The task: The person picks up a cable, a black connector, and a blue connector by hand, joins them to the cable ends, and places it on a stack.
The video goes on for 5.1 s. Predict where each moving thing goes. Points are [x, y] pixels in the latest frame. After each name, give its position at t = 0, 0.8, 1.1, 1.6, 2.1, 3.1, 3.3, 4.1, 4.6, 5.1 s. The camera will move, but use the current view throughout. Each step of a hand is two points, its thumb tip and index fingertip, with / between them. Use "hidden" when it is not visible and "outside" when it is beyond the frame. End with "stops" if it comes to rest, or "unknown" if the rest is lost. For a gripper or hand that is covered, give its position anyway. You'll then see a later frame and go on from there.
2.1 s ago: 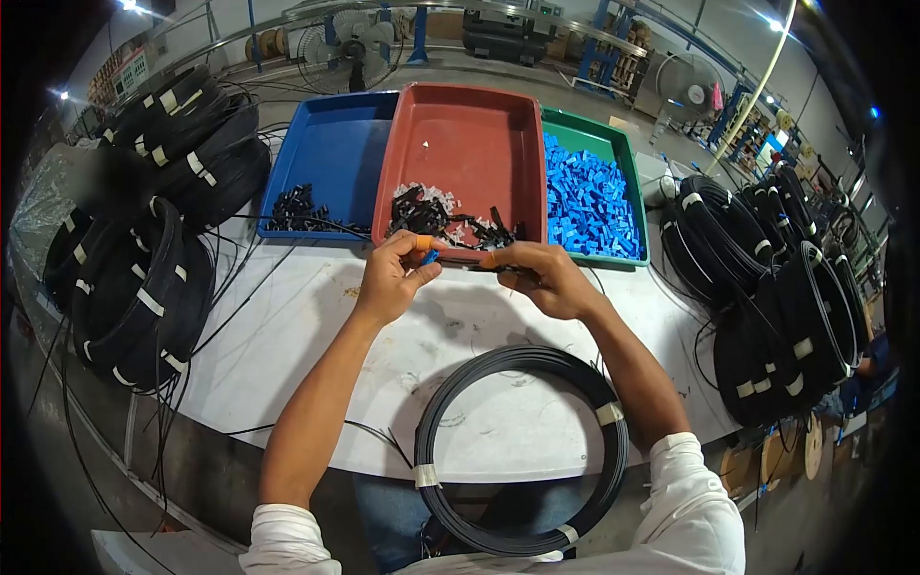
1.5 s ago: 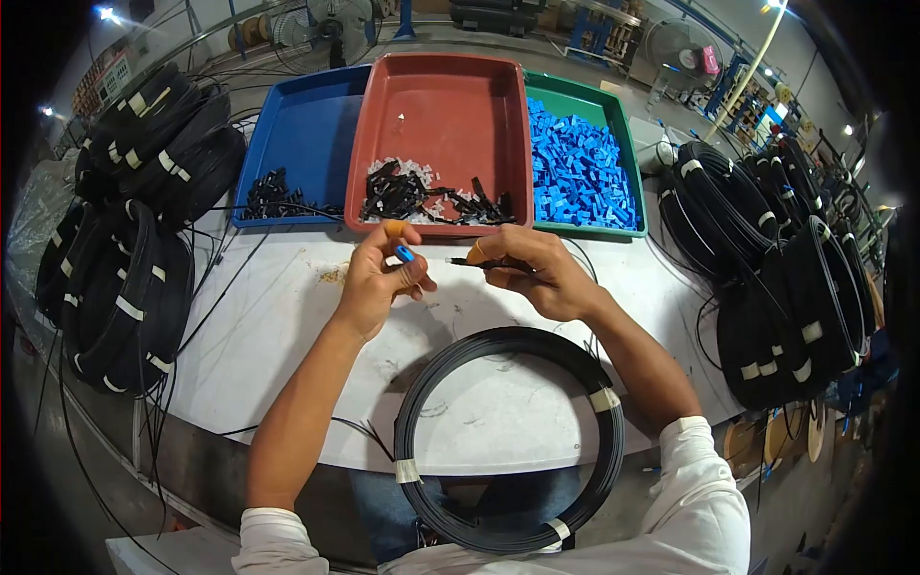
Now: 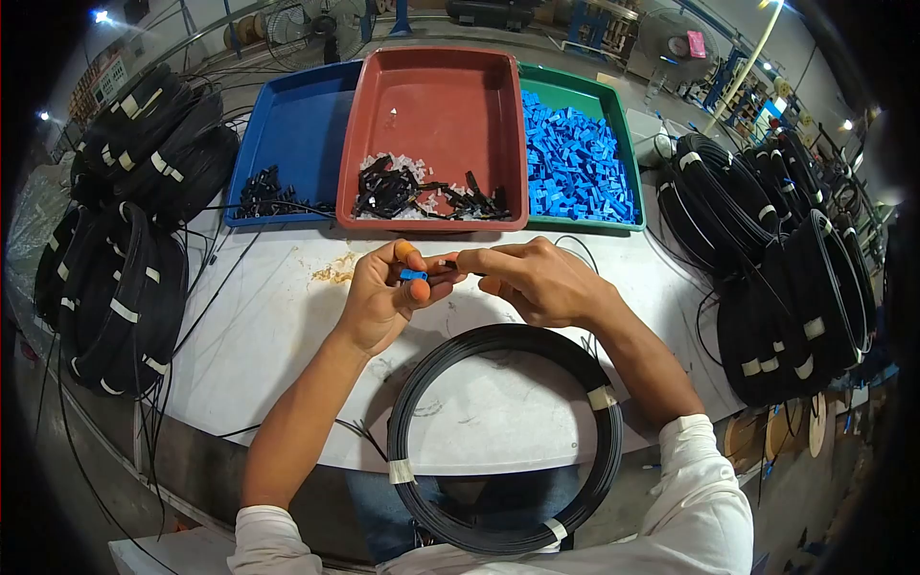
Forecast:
blue connector: [413, 275] [410, 269] [415, 273] [420, 276] [442, 260] [454, 297] [453, 298] [445, 288] [442, 275] [447, 285]
black connector: [450, 266] [467, 260] [458, 274] [454, 276] [470, 260] [480, 286] [479, 289] [468, 280] [464, 274] [458, 284]
left hand: [423, 286]/[415, 266] [435, 268]/[415, 261] [438, 279]/[417, 262] [447, 288]/[426, 271] [444, 285]/[418, 237] [461, 302]/[437, 242] [462, 304]/[443, 250] [448, 295]/[412, 212] [451, 269]/[435, 234] [436, 294]/[443, 252]
right hand: [491, 292]/[458, 263] [494, 270]/[496, 245] [490, 284]/[492, 265] [484, 289]/[481, 271] [476, 270]/[487, 254] [520, 282]/[513, 283] [522, 286]/[510, 284] [484, 281]/[480, 274] [486, 279]/[485, 273] [478, 294]/[485, 299]

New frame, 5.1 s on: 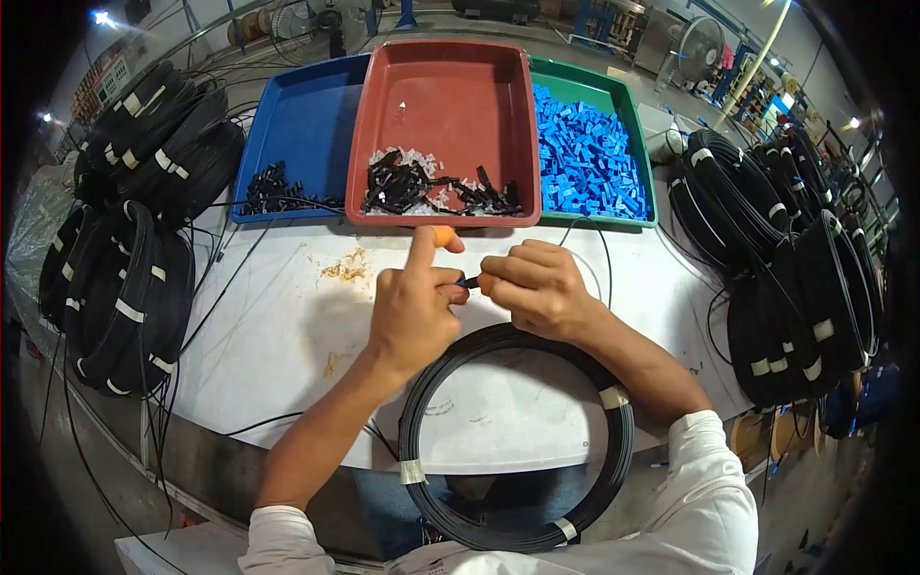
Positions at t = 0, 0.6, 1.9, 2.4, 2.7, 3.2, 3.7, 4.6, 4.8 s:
blue connector: [460, 283] [467, 282] [466, 285] [460, 304] [458, 288] [463, 288] [468, 292] [477, 300] [480, 298]
black connector: [471, 282] [479, 281] [481, 282] [476, 296] [472, 285] [484, 283] [487, 290] [494, 293] [499, 291]
left hand: [449, 292]/[457, 250] [447, 284]/[454, 259] [454, 287]/[447, 260] [444, 304]/[449, 281] [440, 292]/[435, 259] [450, 284]/[444, 272] [445, 294]/[442, 285] [451, 309]/[453, 311] [463, 308]/[453, 332]
right hand: [492, 292]/[499, 297] [508, 289]/[500, 278] [503, 281]/[486, 274] [495, 298]/[484, 281] [491, 283]/[482, 272] [495, 295]/[486, 267] [498, 282]/[492, 270] [515, 288]/[497, 277] [515, 292]/[503, 278]

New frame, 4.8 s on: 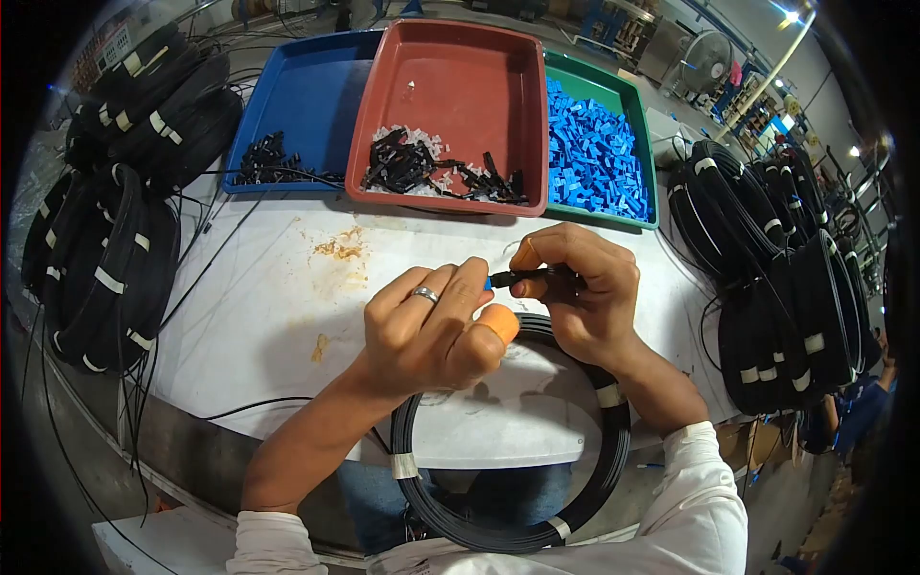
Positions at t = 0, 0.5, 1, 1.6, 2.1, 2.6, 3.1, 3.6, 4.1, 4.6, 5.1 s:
coiled black cable with tape bands: [510, 431] [511, 450] [484, 486] outside [492, 565] [460, 512] [457, 463] [464, 447] [468, 435] [461, 419] [466, 425]
blue connector: [486, 285] [394, 266] [311, 251] [311, 251] [218, 277] [238, 240] [245, 215] [244, 209] [246, 209] [246, 209] hidden
black connector: [506, 279] [493, 258] [329, 258] [329, 258] [220, 301] [228, 255] [235, 227] [234, 220] [237, 219] [237, 219] hidden
left hand: [476, 292]/[473, 316] [458, 282]/[461, 256] [332, 512]/[308, 512] [414, 504]/[423, 484] outside/[325, 528] [343, 501]/[298, 458] [352, 452]/[336, 441] [372, 429]/[366, 417] [266, 145]/[281, 138] [287, 150]/[298, 145] [300, 165]/[303, 160]
right hand: [528, 280]/[521, 264] [497, 269]/[489, 255] [488, 520]/[462, 417] outside [639, 563]/[659, 472] outside/[567, 513] [638, 423]/[662, 413] [540, 244]/[544, 227] [521, 227]/[478, 203] [472, 215]/[475, 208] [475, 216]/[481, 204]

